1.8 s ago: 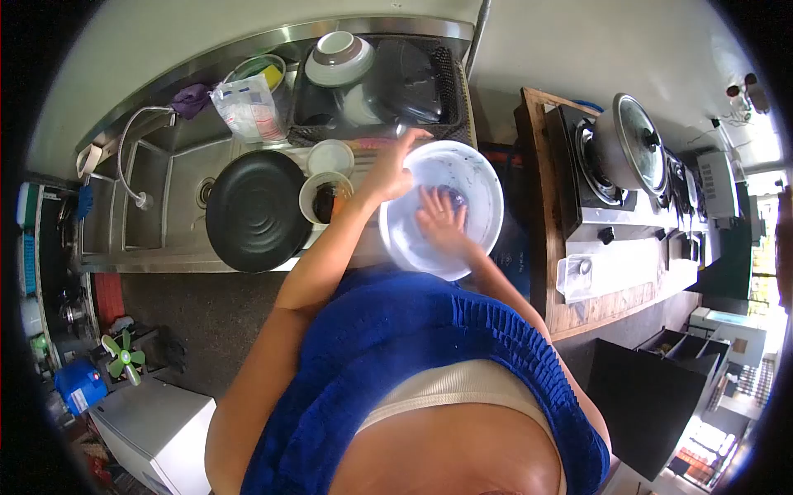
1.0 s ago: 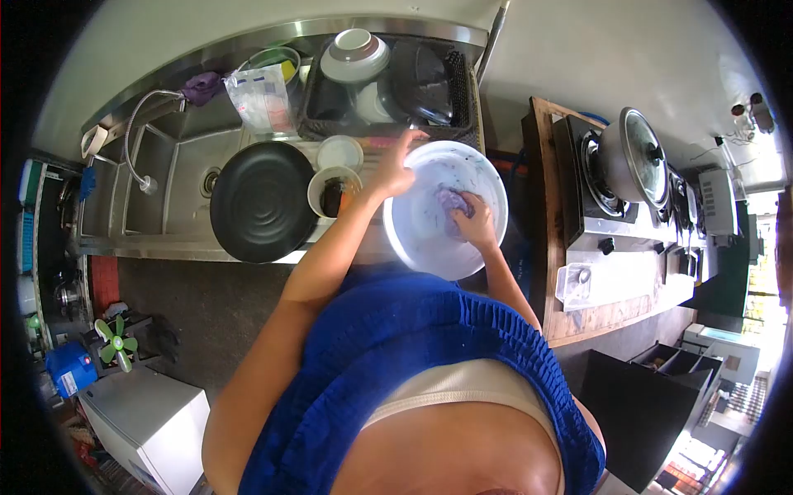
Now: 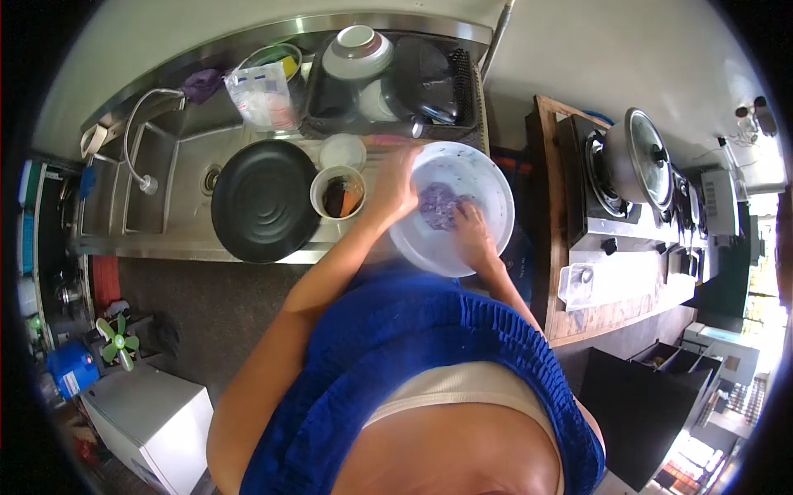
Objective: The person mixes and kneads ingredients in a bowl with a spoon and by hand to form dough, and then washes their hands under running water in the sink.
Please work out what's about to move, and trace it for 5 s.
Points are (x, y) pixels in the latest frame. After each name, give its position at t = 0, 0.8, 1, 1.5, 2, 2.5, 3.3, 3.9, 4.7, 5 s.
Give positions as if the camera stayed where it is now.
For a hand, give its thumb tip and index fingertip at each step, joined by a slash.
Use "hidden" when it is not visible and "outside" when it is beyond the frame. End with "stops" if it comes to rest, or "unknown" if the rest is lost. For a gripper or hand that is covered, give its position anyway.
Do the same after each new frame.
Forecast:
white plastic mixing bowl: (451, 209) (417, 228) stops
left hand: (407, 178)/(421, 147) (420, 261)/(419, 255) (421, 259)/(422, 250) (383, 251)/(388, 243) (363, 266)/(369, 258) (358, 297)/(367, 288) (383, 240)/(338, 205) (378, 256)/(318, 223) (342, 289)/(297, 272) (355, 301)/(322, 287)
right hand: (453, 224)/(455, 206) (437, 227)/(432, 218) (427, 234)/(421, 230) (379, 245)/(373, 235) (364, 257)/(356, 243) (380, 251)/(372, 235) (377, 237)/(367, 237) (368, 240)/(359, 239) (374, 278)/(357, 264) (395, 297)/(372, 281)

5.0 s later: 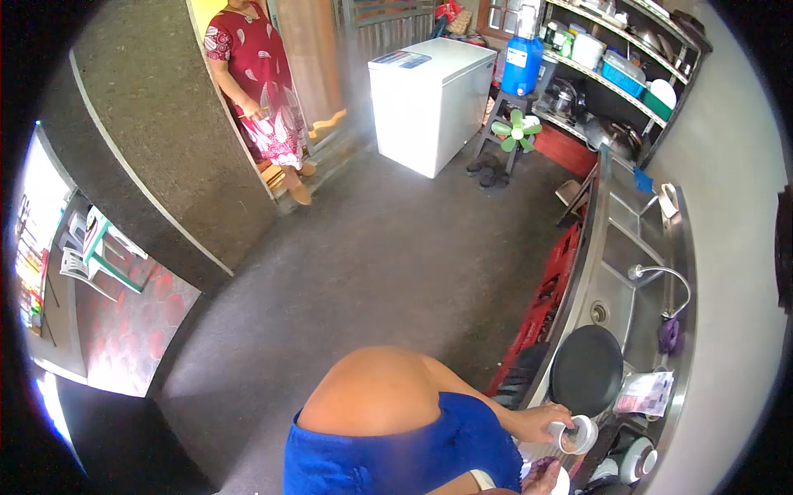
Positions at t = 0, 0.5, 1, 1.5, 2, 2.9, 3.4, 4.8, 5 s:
left hand: (546, 438)/(570, 424) (531, 435)/(552, 426) (489, 389)/(505, 380) (445, 343)/(459, 332) (436, 343)/(448, 332) (434, 345)/(455, 321) (436, 337)/(456, 306) (484, 361)/(501, 340) (488, 371)/(504, 347)
right hand: (546, 467)/(557, 455) (542, 453)/(540, 445) (503, 400)/(504, 392) (449, 346)/(453, 344) (440, 346)/(440, 345) (431, 350)/(438, 342) (432, 345)/(430, 352) outside outside/(531, 488)

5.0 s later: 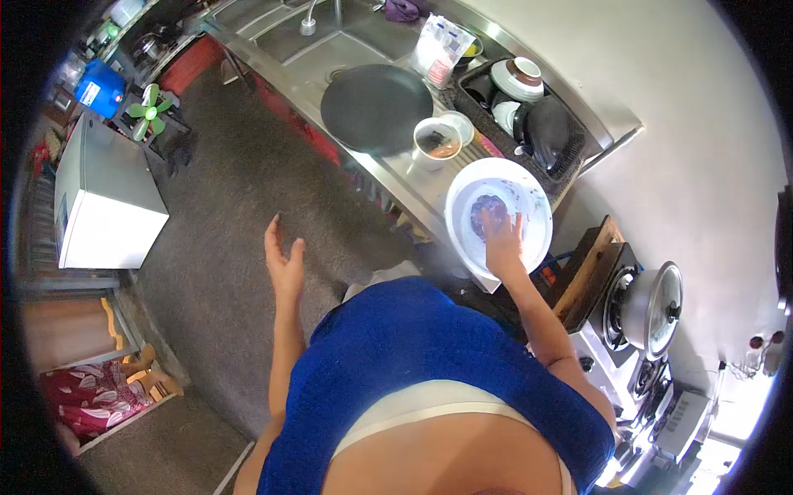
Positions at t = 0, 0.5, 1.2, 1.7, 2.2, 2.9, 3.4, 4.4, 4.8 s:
left hand: (299, 238)/(278, 213) (308, 241)/(283, 216) (292, 264)/(263, 247) (228, 303)/(259, 261) (209, 296)/(221, 278) (157, 286)/(164, 280) (147, 164)/(151, 162) (185, 55)/(191, 55) (209, 50)/(216, 49)
right hand: (492, 238)/(486, 206) (520, 189)/(507, 173) (495, 190)/(486, 172) (411, 112)/(390, 132) (304, 145)/(283, 162) (304, 78)/(296, 80) (343, 31)/(340, 32) (361, 18)/(351, 19) (378, 7)/(370, 8)

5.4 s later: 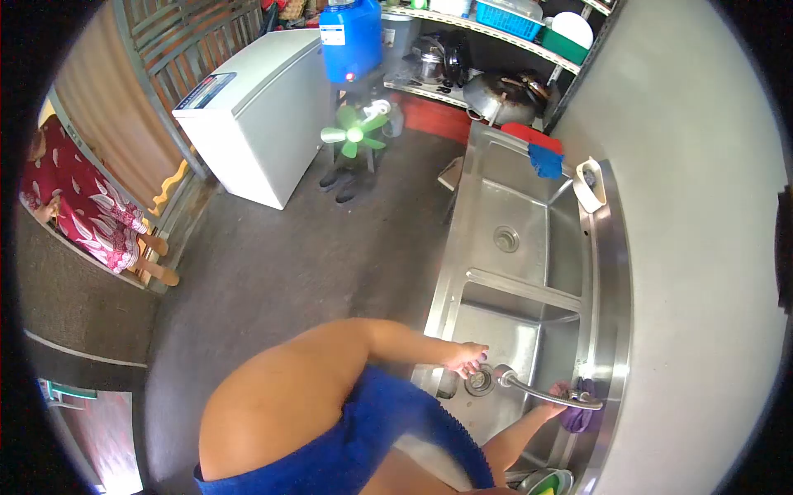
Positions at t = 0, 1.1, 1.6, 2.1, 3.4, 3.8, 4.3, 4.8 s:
left hand: (490, 347)/(485, 358) (503, 374)/(499, 378) (497, 369)/(491, 368) (499, 369)/(495, 369) (497, 358)/(496, 359) (501, 365)/(498, 366) (492, 363)/(486, 358) (488, 360)/(480, 362)
right hand: (572, 394)/(571, 386) (558, 379)/(562, 380) (526, 371)/(526, 366) (504, 364)/(501, 357) (495, 363)/(487, 355) (501, 363)/(496, 355) (494, 367)/(489, 355) (498, 353)/(492, 344)

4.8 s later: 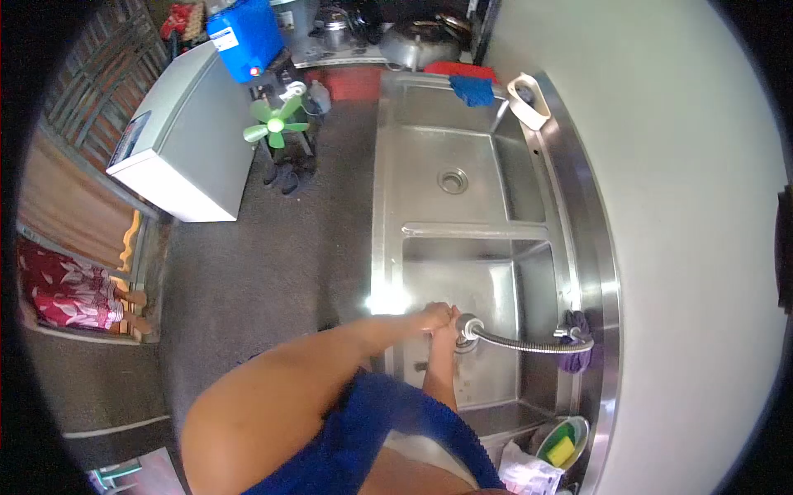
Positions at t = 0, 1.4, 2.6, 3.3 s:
left hand: (455, 316)/(448, 319) (463, 298)/(463, 303) (461, 327)/(461, 325) (445, 332)/(443, 327)
right hand: (463, 306)/(454, 298) (445, 311)/(451, 309) (552, 325)/(566, 326) (557, 325)/(558, 321)

